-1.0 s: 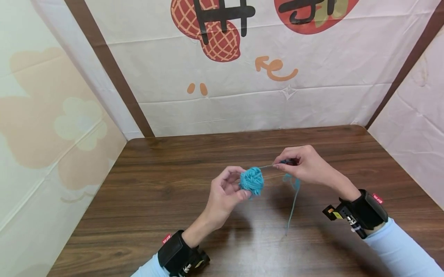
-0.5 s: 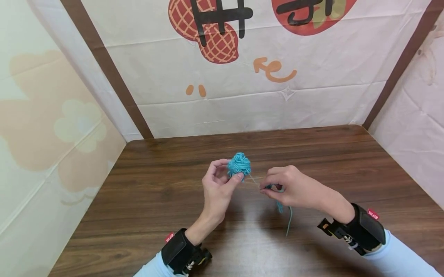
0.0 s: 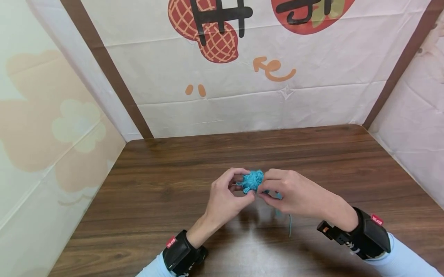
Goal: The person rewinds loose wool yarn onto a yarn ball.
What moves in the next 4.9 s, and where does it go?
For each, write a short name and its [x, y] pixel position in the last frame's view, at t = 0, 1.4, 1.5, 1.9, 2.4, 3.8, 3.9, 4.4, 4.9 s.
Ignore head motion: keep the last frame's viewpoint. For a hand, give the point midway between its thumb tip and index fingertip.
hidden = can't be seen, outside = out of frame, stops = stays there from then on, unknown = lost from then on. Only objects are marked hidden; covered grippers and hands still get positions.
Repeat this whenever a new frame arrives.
turquoise yarn ball: [253, 182] [266, 200] [267, 200] [267, 202] [248, 175] [260, 193] [261, 193] [263, 195] [266, 199]
left hand: [242, 183] [253, 201] [254, 202] [254, 202] [236, 177] [249, 193] [250, 194] [252, 196] [253, 199]
right hand: [252, 198] [261, 170] [262, 168] [265, 160] [259, 187] [255, 178] [256, 177] [259, 168] [264, 163]

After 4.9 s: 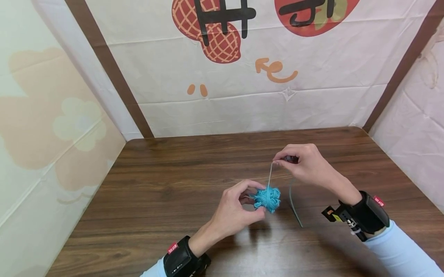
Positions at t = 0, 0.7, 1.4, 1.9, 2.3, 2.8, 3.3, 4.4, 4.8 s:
turquoise yarn ball: [268, 199] [268, 201] [251, 175] [260, 191] [266, 201] [271, 207] [273, 209] [251, 168] [251, 167]
left hand: [255, 199] [255, 200] [241, 178] [249, 192] [254, 200] [259, 207] [260, 210] [239, 172] [240, 170]
right hand: [266, 164] [273, 157] [262, 204] [258, 205] [260, 196] [265, 188] [271, 175] [268, 180] [260, 198]

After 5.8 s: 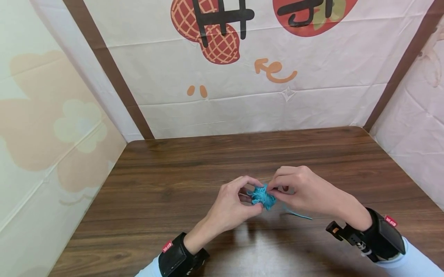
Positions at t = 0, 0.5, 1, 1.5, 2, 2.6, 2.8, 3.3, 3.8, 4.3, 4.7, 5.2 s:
turquoise yarn ball: [264, 197] [267, 200] [268, 203] [269, 205] [270, 207] [259, 181] [250, 170] [252, 177] [263, 199] [268, 203] [271, 207] [274, 211]
left hand: [253, 196] [254, 199] [256, 201] [257, 204] [257, 206] [245, 184] [237, 175] [241, 178] [253, 198] [256, 203] [259, 207] [261, 209]
right hand: [261, 195] [264, 186] [267, 176] [269, 171] [270, 166] [271, 171] [266, 183] [259, 204] [261, 202] [264, 190] [268, 179] [272, 171]

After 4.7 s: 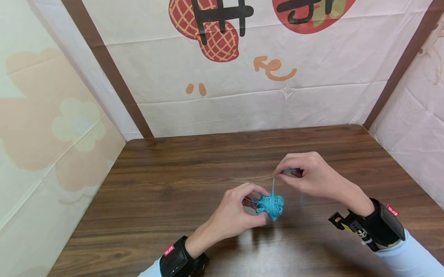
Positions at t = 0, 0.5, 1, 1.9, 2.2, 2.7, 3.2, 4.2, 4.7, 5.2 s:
turquoise yarn ball: [271, 205] [273, 209] [276, 212] [252, 173] [259, 186] [264, 196] [269, 201] [273, 209] [259, 182] [251, 175]
left hand: [258, 205] [260, 208] [262, 210] [239, 175] [248, 187] [253, 195] [256, 200] [257, 207] [245, 186] [239, 178]
right hand: [267, 178] [271, 169] [273, 164] [259, 204] [259, 198] [261, 191] [265, 182] [268, 173] [269, 174] [259, 199]

